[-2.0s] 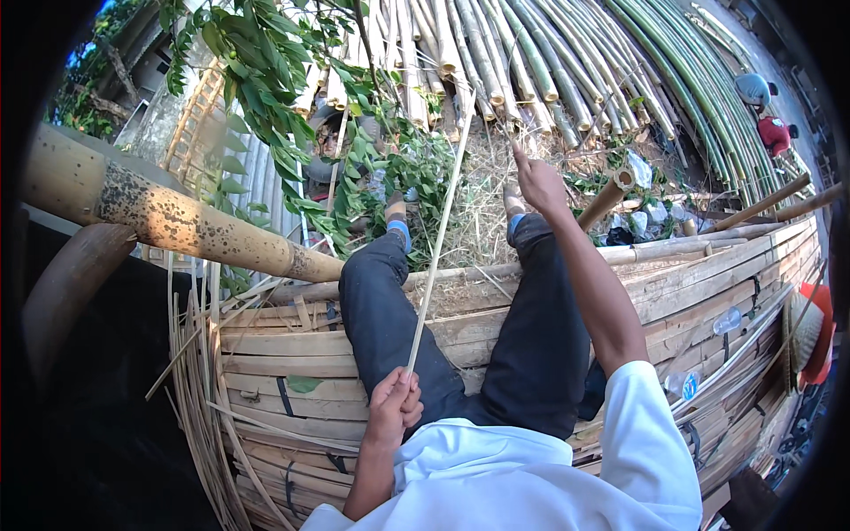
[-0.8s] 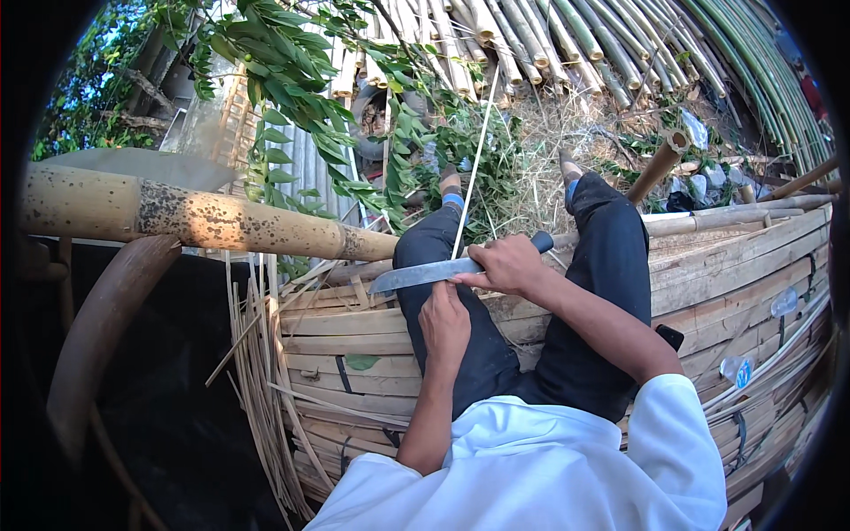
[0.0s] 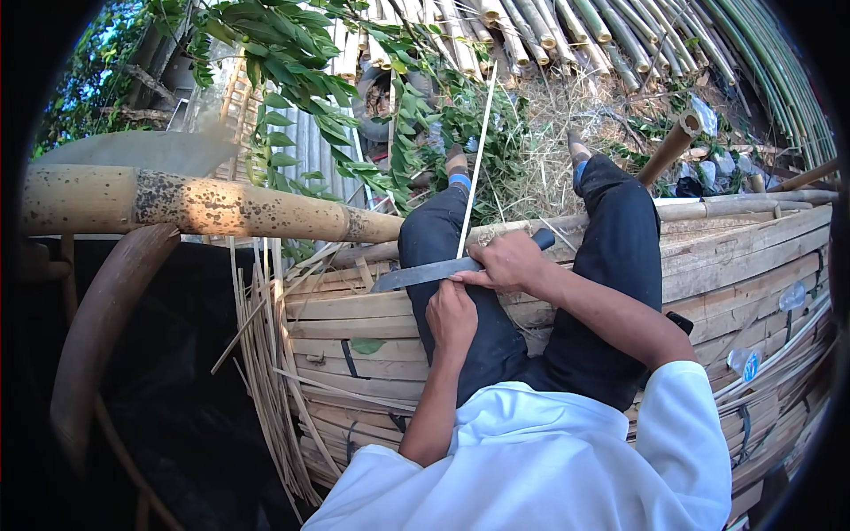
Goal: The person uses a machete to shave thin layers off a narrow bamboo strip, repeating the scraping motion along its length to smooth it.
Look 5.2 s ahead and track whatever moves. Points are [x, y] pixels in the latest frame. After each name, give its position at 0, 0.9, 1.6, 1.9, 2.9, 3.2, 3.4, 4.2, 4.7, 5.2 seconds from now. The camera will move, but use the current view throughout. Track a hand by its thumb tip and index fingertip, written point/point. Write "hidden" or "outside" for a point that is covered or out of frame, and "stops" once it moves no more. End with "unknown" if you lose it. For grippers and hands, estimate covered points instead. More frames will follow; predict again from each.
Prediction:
machete with dark handle: [454, 267] [468, 244] [476, 225] [478, 218] [508, 140] [532, 121] [562, 120] [565, 130] [539, 130] [475, 178]
narrow pale bamboo strip: [474, 181] [482, 180] [479, 181] [478, 181] [477, 245] [450, 227] [432, 226] [491, 244] [479, 242] [467, 209]
left hand: [457, 273]/[457, 280] [460, 274]/[460, 284] [455, 278]/[456, 288] [453, 281]/[454, 291] [433, 354]/[434, 362] [414, 367]/[416, 378] [415, 352]/[422, 365] [435, 356]/[438, 365] [443, 334]/[444, 337] [449, 288]/[449, 289]
right hand: [458, 276]/[481, 256] [471, 252]/[501, 237] [478, 236]/[511, 223] [482, 224]/[515, 214] [517, 150]/[545, 167] [539, 124]/[555, 149] [555, 121]/[548, 155] [540, 124]/[531, 137] [514, 137]/[524, 156] [477, 186]/[506, 191]

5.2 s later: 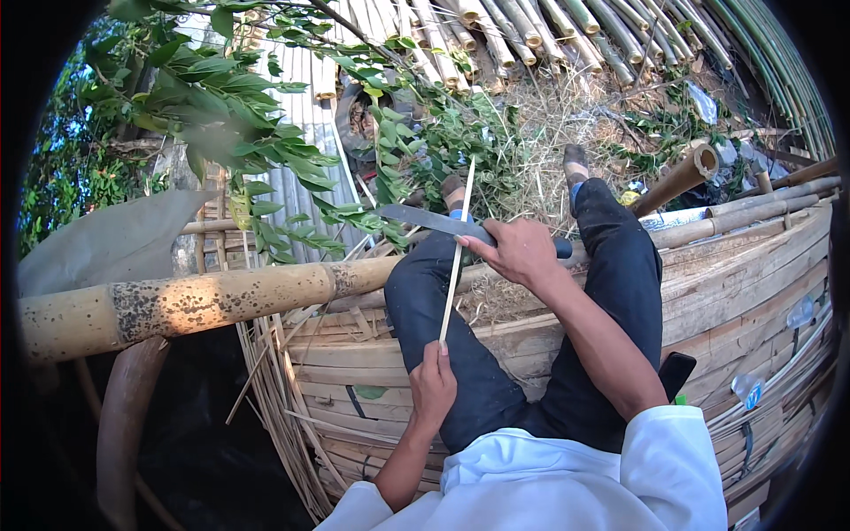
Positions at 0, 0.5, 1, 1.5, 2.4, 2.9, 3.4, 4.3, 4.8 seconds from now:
machete with dark handle: [462, 228] [488, 193] [478, 219] [461, 191] [428, 316] [432, 308] [442, 262] [445, 255] [451, 236]
narrow pale bamboo strip: [457, 259] [466, 267] [462, 267] [451, 252] [432, 295] [430, 294] hidden hidden hidden
left hand: [444, 345]/[445, 344] [444, 352]/[442, 350] [443, 352]/[442, 349] [438, 336]/[441, 344] [430, 320]/[431, 331] [424, 311]/[430, 329] unknown
right hand: [464, 241]/[497, 237] [484, 206]/[516, 213] [477, 224]/[511, 229] [474, 201]/[497, 224] [434, 324]/[458, 301] [438, 314]/[462, 293] [446, 274]/[474, 266] [448, 261]/[471, 258] [456, 242]/[476, 243]

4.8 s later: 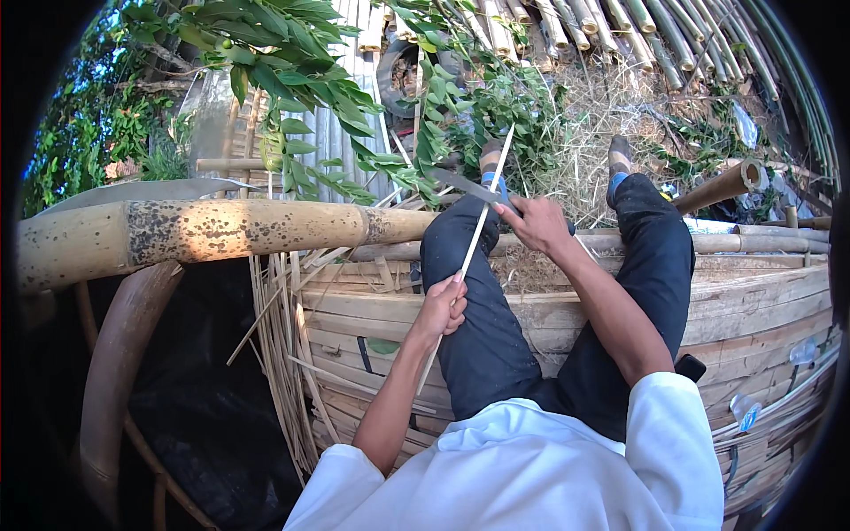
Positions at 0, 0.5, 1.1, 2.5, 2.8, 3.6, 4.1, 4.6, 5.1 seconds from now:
machete with dark handle: [491, 198] [567, 153] [629, 158] [481, 345] [524, 242] [483, 347] [493, 313] [482, 342] [506, 288]
narrow pale bamboo strip: hidden [477, 259] [526, 259] [502, 316] [508, 365] [506, 320] [488, 339] [508, 320] [495, 334]
right hand: [497, 204]/[514, 210] [564, 155]/[556, 188] [594, 153]/[573, 160] [492, 366]/[547, 324] [534, 279]/[594, 260] [497, 367]/[550, 322] [502, 340]/[552, 299] [499, 365]/[544, 319] [516, 332]/[563, 294]

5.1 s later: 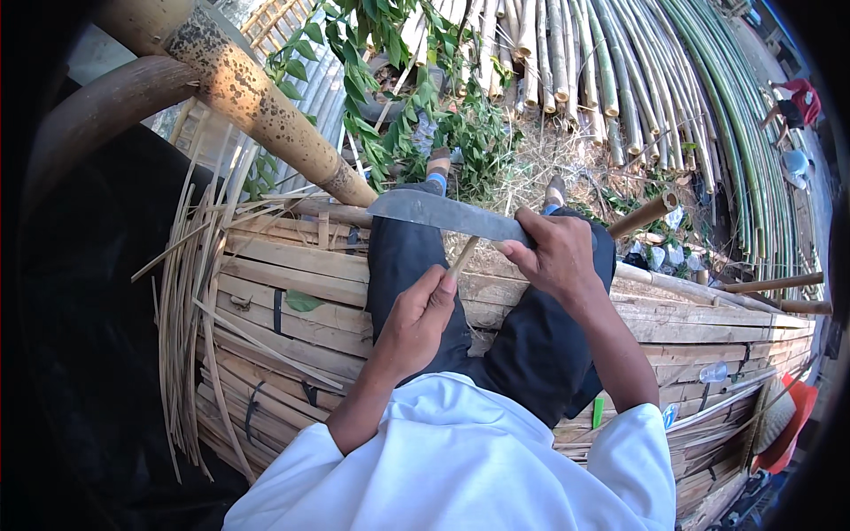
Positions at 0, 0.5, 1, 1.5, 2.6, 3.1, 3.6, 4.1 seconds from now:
machete with dark handle: [478, 222] [463, 249] [469, 239] [464, 261] [469, 281] [479, 268] [540, 159] [552, 187]
narrow pale bamboo strip: [461, 260] [452, 269] [448, 260] [457, 283] [484, 254] [488, 245] [476, 270] [461, 257]
left hand: [450, 275]/[463, 282] [454, 267]/[461, 262] [445, 262]/[450, 281] [457, 270]/[462, 291] [467, 285]/[464, 293] [467, 282]/[465, 287] [455, 273]/[447, 292] [458, 266]/[455, 274]
right hand: [483, 258]/[521, 240] [474, 269]/[512, 247] [479, 254]/[515, 236] [482, 272]/[517, 252] [484, 294]/[516, 254] [489, 281]/[527, 239] [537, 182]/[552, 204] [562, 201]/[544, 231]

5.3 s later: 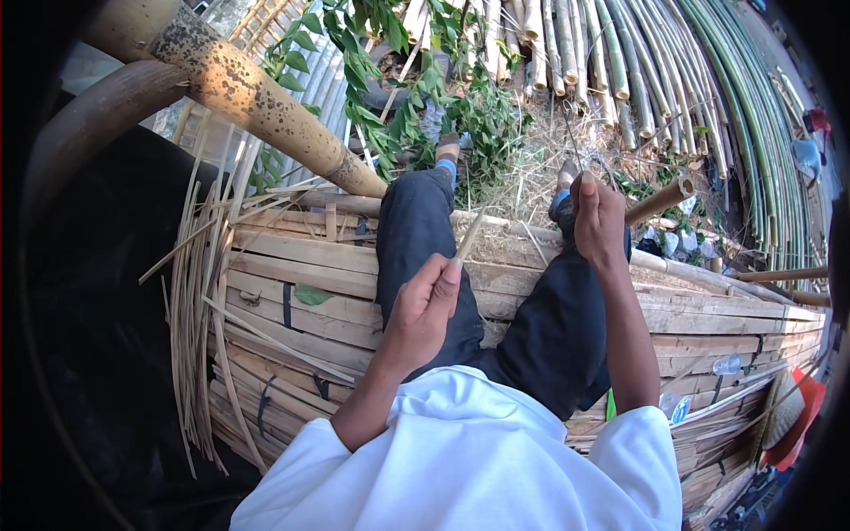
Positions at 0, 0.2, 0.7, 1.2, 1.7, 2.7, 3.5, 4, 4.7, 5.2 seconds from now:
machete with dark handle: [580, 165] [493, 248] [483, 259] [505, 242] [477, 261] [472, 274] [523, 201] [454, 259] [463, 269] [469, 279]
narrow pale bamboo strip: [462, 252] [466, 271] [470, 284] [470, 264] [472, 283] [495, 244] [480, 257] [490, 238] [489, 244] [494, 252]
left hand: [458, 268]/[457, 291] [469, 266]/[470, 287] [471, 278]/[483, 290] [470, 271]/[468, 290] [475, 275]/[476, 262] [466, 286]/[468, 308] [475, 267]/[471, 287] [466, 275]/[471, 279] [467, 287]/[468, 312] [471, 283]/[472, 312]
right hand: [564, 177]/[574, 198] [509, 257]/[540, 238] [490, 276]/[532, 240] [517, 257]/[542, 234] [487, 275]/[530, 243] [488, 280]/[528, 245] [548, 231]/[537, 232] [485, 286]/[516, 253] [489, 277]/[528, 253] [499, 292]/[535, 262]

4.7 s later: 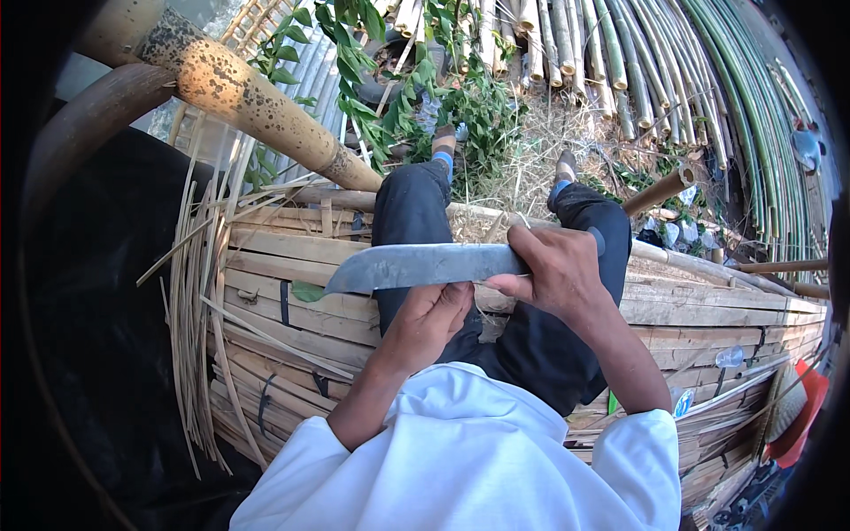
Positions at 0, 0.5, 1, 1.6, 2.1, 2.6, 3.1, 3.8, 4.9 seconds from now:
machete with dark handle: [460, 263] [466, 273] [467, 278] [554, 185] [451, 273] [563, 164] [465, 278] [558, 142] [470, 272]
narrow pale bamboo strip: [486, 236] [491, 245] [491, 248] [464, 251] [487, 245] [473, 263] [492, 248] [472, 272] [492, 245]
left hand: [464, 281]/[465, 307] [468, 277]/[469, 307] [468, 290]/[471, 311] [451, 253]/[450, 291] [466, 276]/[475, 285] [462, 274]/[459, 305] [469, 290]/[477, 289] [451, 274]/[454, 311] [464, 282]/[465, 309]
right hand: [486, 271]/[526, 246] [497, 286]/[534, 255] [482, 295]/[529, 258] [562, 210]/[574, 218] [468, 290]/[512, 263] [557, 192]/[571, 210] [481, 296]/[525, 257] [559, 161]/[572, 183] [481, 287]/[521, 252]

